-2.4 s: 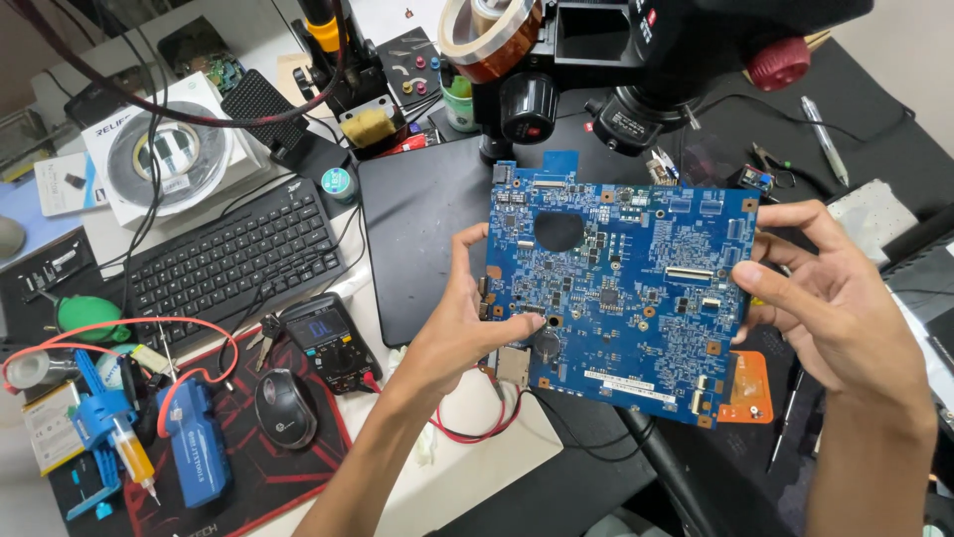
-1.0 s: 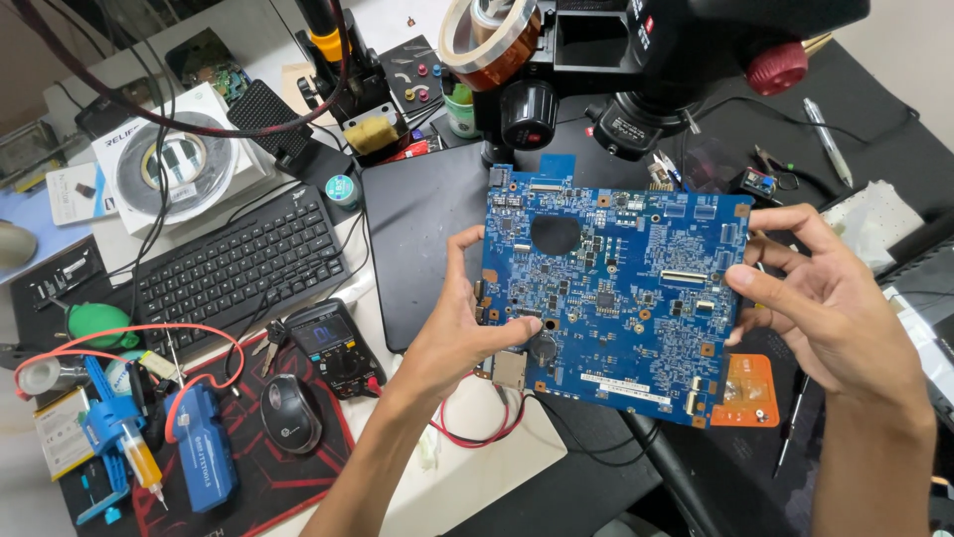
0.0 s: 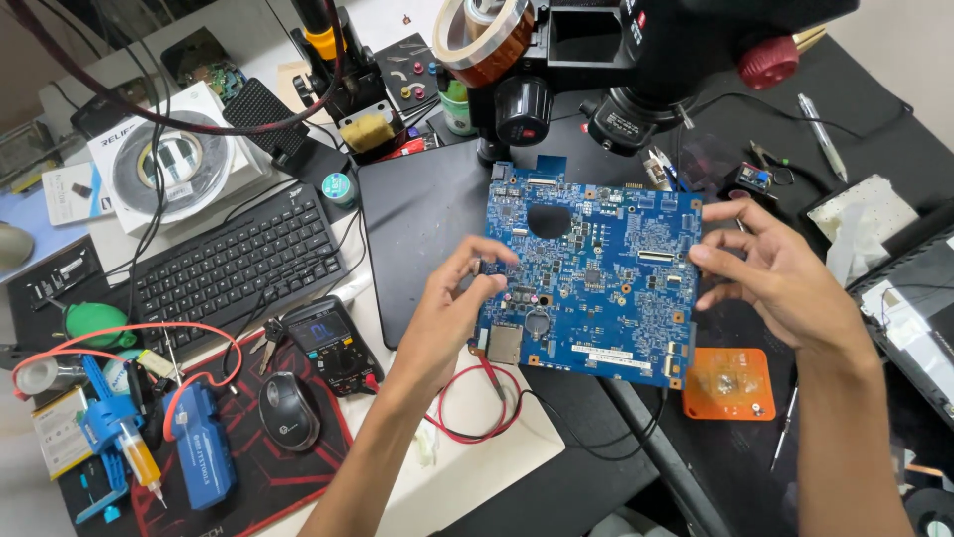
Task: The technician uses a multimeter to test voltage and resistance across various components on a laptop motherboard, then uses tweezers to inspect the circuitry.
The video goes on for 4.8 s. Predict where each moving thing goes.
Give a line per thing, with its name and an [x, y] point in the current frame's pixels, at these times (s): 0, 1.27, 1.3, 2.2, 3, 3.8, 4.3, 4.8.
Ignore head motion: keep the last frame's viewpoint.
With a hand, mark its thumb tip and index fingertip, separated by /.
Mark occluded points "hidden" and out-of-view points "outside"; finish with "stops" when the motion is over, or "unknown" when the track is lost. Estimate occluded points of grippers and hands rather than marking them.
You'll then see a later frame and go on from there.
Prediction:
blue laptop motherboard: [592, 277] [577, 281] [577, 282] [570, 278] [554, 283] stops
black stereo microscope: [686, 45] [686, 45] [686, 45] [686, 45] [686, 45] [658, 57] [696, 41] [631, 138]
left hand: [502, 283]/[499, 262] [538, 314]/[522, 298] [538, 315]/[522, 298] [520, 315]/[508, 274] [467, 323]/[467, 288] [541, 367]/[490, 266] [532, 375]/[501, 278] [543, 378]/[500, 286]
right hand: [704, 249]/[695, 217] [652, 250]/[657, 230] [652, 250]/[658, 230] [653, 236]/[658, 213] [652, 321]/[657, 294] [805, 72]/[751, 57] [748, 82]/[706, 63] [607, 269]/[625, 220]

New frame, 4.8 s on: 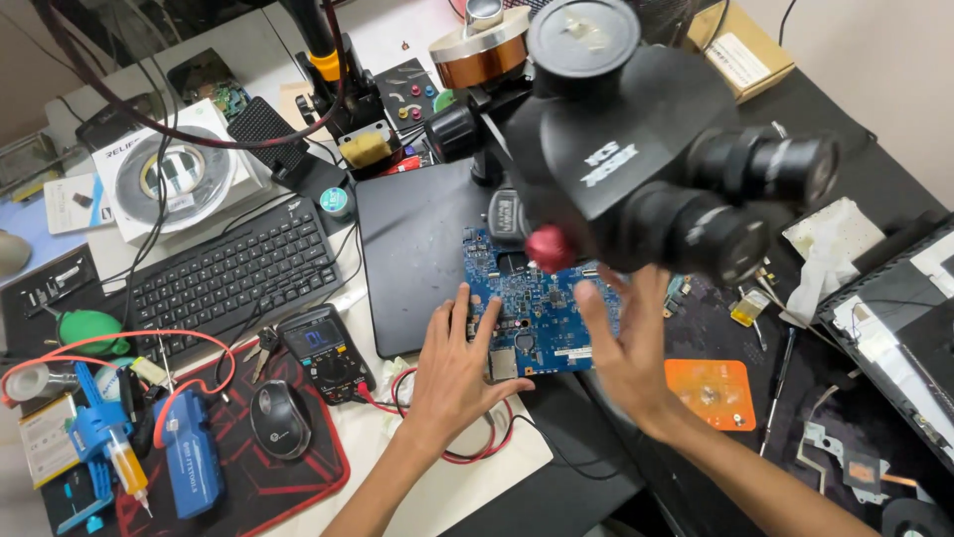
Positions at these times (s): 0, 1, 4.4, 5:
black stereo microscope: [619, 157] [378, 160] [369, 128] [369, 128]
left hand: [531, 389]/[491, 297] [513, 356]/[512, 300] [529, 386]/[497, 291] [525, 356]/[497, 269]
right hand: [595, 282]/[613, 235] [456, 346]/[443, 251] unknown

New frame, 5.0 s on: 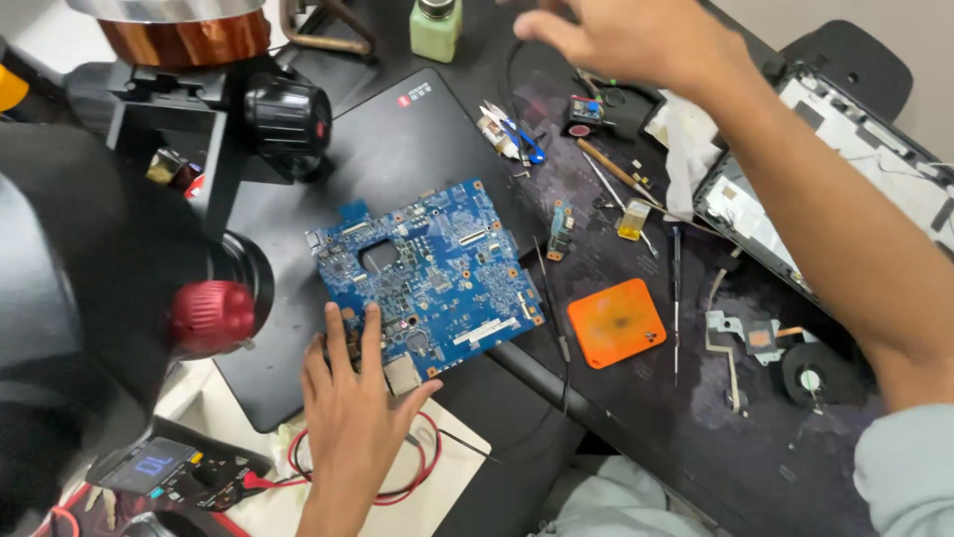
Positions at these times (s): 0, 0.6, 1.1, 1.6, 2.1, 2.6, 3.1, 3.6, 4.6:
black stereo microscope: [75, 283] [21, 301] [52, 295] [452, 190] [451, 88] stops
green flux jar: hidden hidden hidden hidden [226, 140] [226, 140] [225, 149] [190, 217] [456, 283]
left hand: [436, 384]/[368, 309] [339, 363]/[281, 335] [307, 376]/[250, 357] [509, 366]/[417, 288] [330, 283]/[320, 271] [244, 154]/[163, 136] [264, 144]/[214, 124] [238, 221]/[180, 220] [471, 317]/[436, 256]

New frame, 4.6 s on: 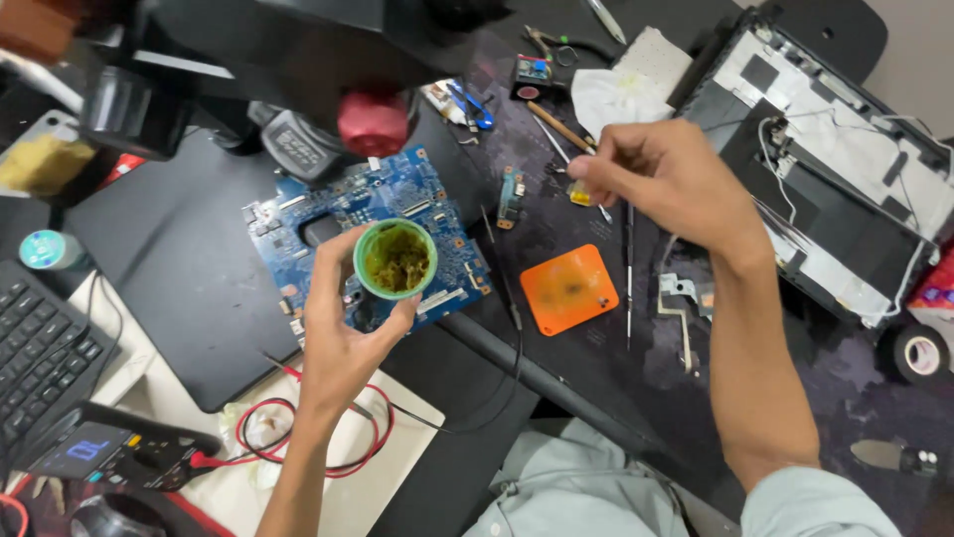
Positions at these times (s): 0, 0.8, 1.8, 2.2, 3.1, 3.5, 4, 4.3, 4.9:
green flux jar: [395, 260] [449, 243] [553, 274] [458, 288] [399, 300] [378, 310] [379, 315] [380, 315] [356, 305]
metal tweezers: hidden hidden [764, 177] [677, 228] [475, 338] [474, 358] [467, 358] [467, 360] [487, 341]
left hand: [413, 296]/[374, 231] [471, 275]/[428, 222] [538, 313]/[528, 236] [458, 330]/[436, 258] [412, 337]/[369, 274] [417, 323]/[335, 312] [411, 327]/[338, 330] [416, 329]/[341, 331] [395, 310]/[304, 312]
right hand: [577, 173]/[583, 185] [565, 266]/[561, 243] [760, 203]/[764, 180] [675, 247]/[689, 223] [470, 340]/[485, 331] [470, 364]/[493, 350] [456, 361]/[477, 355] [453, 361]/[473, 355] [490, 346]/[512, 335]

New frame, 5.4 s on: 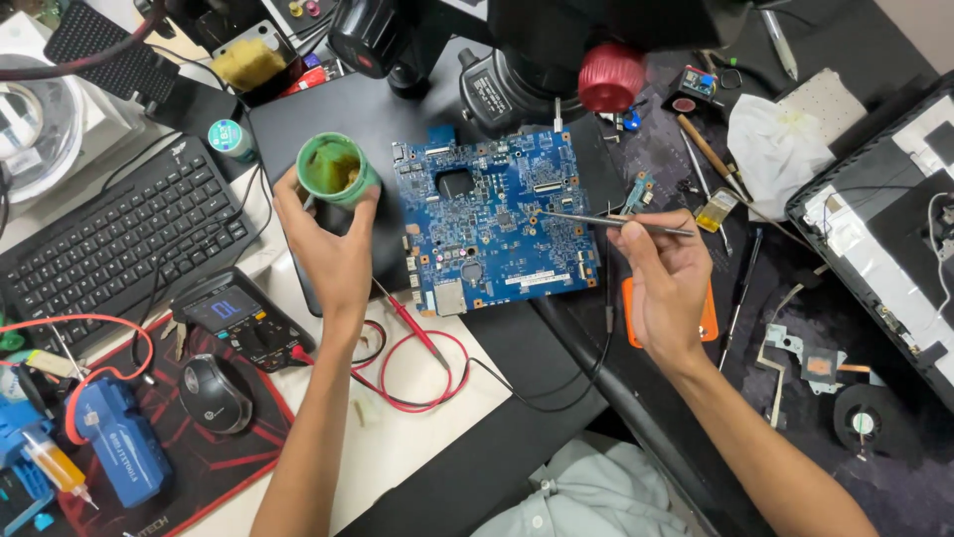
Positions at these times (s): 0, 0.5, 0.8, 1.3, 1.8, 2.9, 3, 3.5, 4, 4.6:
black stereo microscope: [596, 27] [596, 27] outside outside outside stops
metal tweezers: [616, 222] [612, 226] [618, 232] [614, 232] [604, 239] [567, 193] [566, 195] [557, 199] stops
left hand: [375, 191]/[315, 166] [466, 218]/[456, 135] [561, 207]/[554, 85] [555, 184]/[586, 50] [471, 277]/[462, 237] [481, 263]/[469, 231] [479, 262]/[467, 232] [477, 261]/[467, 231] [476, 264]/[465, 234] [386, 222]/[392, 193]
right hand: [633, 232]/[641, 224] [622, 234]/[627, 229] [618, 235]/[621, 231] [621, 238]/[624, 233] [615, 247]/[619, 241] [581, 195]/[587, 187] [579, 198]/[587, 190] [570, 202]/[579, 192] [570, 203]/[577, 194] [563, 203]/[569, 194]

